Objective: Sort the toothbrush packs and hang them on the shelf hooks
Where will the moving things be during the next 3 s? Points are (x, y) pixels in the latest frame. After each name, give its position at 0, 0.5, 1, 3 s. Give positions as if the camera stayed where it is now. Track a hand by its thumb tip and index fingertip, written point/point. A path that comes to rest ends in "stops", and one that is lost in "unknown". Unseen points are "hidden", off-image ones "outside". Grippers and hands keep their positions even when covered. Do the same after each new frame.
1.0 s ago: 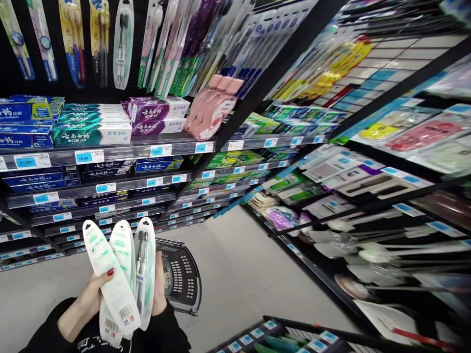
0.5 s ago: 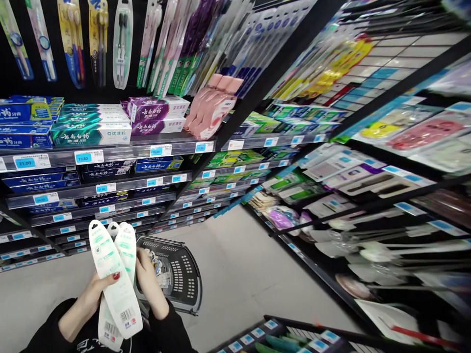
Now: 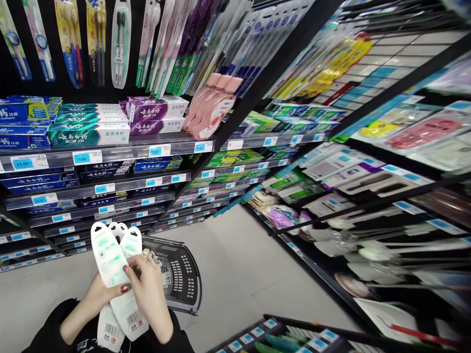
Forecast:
bunch of white oval toothbrush packs: (118, 282) (120, 282) (123, 284) (123, 270)
white oval toothbrush pack: (134, 282) (171, 272) hidden hidden
left hand: (125, 284)/(127, 263) (126, 283)/(126, 275) (123, 291)/(128, 280) (112, 261)/(109, 237)
right hand: (129, 265)/(126, 268) (164, 258)/(155, 256) unknown

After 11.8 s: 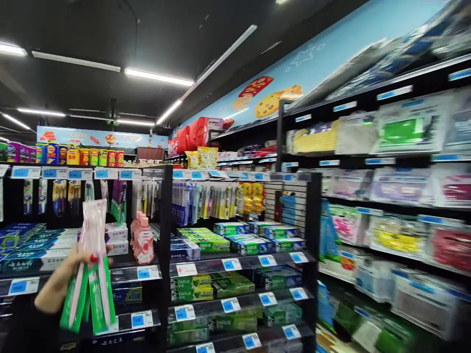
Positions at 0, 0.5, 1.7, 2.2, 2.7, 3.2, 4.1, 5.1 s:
bunch of pink and green Darlie toothbrush packs: (91, 267) outside outside outside outside outside outside outside
left hand: (98, 257)/(105, 239) outside outside outside outside outside outside outside

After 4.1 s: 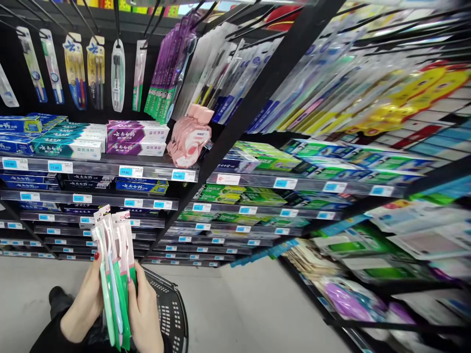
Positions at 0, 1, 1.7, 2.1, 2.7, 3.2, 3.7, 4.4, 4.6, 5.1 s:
bunch of pink and green Darlie toothbrush packs: (114, 277) (114, 280) (105, 278) (115, 281) (120, 284) (113, 290) (103, 285) (112, 284) (110, 282) (111, 272)
pink and green Darlie toothbrush pack: hidden (131, 276) (153, 268) (133, 271) hidden hidden hidden hidden hidden hidden
pink and green Darlie toothbrush pack: hidden hidden hidden hidden hidden (120, 285) (168, 278) (127, 278) hidden hidden
left hand: (102, 252)/(116, 251) (115, 261)/(120, 256) (99, 256)/(106, 250) (104, 260)/(111, 256) (117, 266)/(122, 261) (113, 264)/(120, 265) (111, 265)/(111, 249) (112, 265)/(111, 258) (113, 265)/(109, 249) (112, 260)/(112, 251)
right hand: (130, 278)/(129, 259) (135, 275)/(135, 259) (153, 275)/(159, 257) (133, 280)/(135, 261) (129, 288)/(133, 263) (121, 286)/(121, 283) (159, 279)/(156, 278) (128, 280)/(127, 273) (127, 280)/(122, 271) (112, 302)/(123, 262)

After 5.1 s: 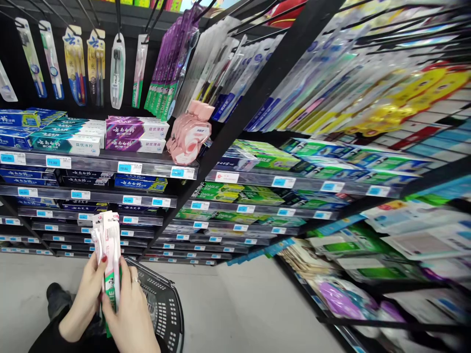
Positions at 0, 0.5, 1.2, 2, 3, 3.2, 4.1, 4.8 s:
bunch of pink and green Darlie toothbrush packs: (108, 267) (100, 269) (98, 272) (111, 279) (110, 280) (107, 286) (103, 281) (110, 277)
pink and green Darlie toothbrush pack: hidden hidden hidden hidden (115, 273) (126, 275) (162, 255) (126, 277)
left hand: (109, 255)/(109, 246) (104, 255)/(97, 239) (102, 256)/(97, 241) (120, 276)/(119, 265) (106, 257)/(116, 260) (108, 259)/(113, 260) (103, 255)/(112, 260) (111, 265)/(111, 258)
right hand: (108, 296)/(120, 257) (156, 271)/(137, 260) (158, 267)/(147, 257) (128, 275)/(118, 265) (120, 285)/(118, 267) (131, 276)/(125, 266) (152, 267)/(143, 266) (125, 266)/(117, 264)

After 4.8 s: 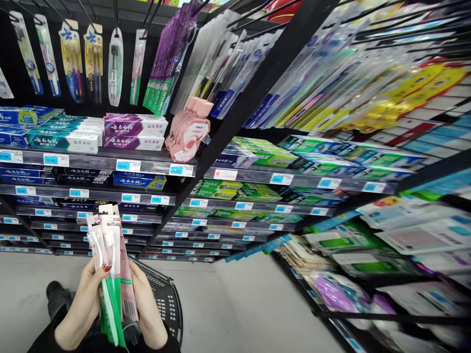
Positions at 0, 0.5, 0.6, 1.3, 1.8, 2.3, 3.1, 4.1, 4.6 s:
bunch of pink and green Darlie toothbrush packs: (109, 275) (112, 276) (113, 276) (110, 279) (90, 267) (93, 276) (105, 280) (99, 272) (92, 261)
pink and green Darlie toothbrush pack: hidden hidden hidden (126, 269) (155, 287) (156, 278) (126, 263) hidden hidden
left hand: (110, 263)/(110, 255) (114, 264)/(114, 256) (117, 266)/(117, 258) (120, 263)/(123, 257) (94, 252)/(95, 242) (98, 258)/(100, 248) (108, 267)/(102, 244) (90, 253)/(102, 250) (95, 256)/(94, 235)
right hand: (124, 263)/(116, 261) (129, 266)/(120, 251) (130, 265)/(119, 253) (130, 262)/(127, 265) (157, 257)/(157, 254) (160, 241)/(146, 248) (135, 244)/(120, 250) (107, 290)/(111, 251) (157, 256)/(137, 246)

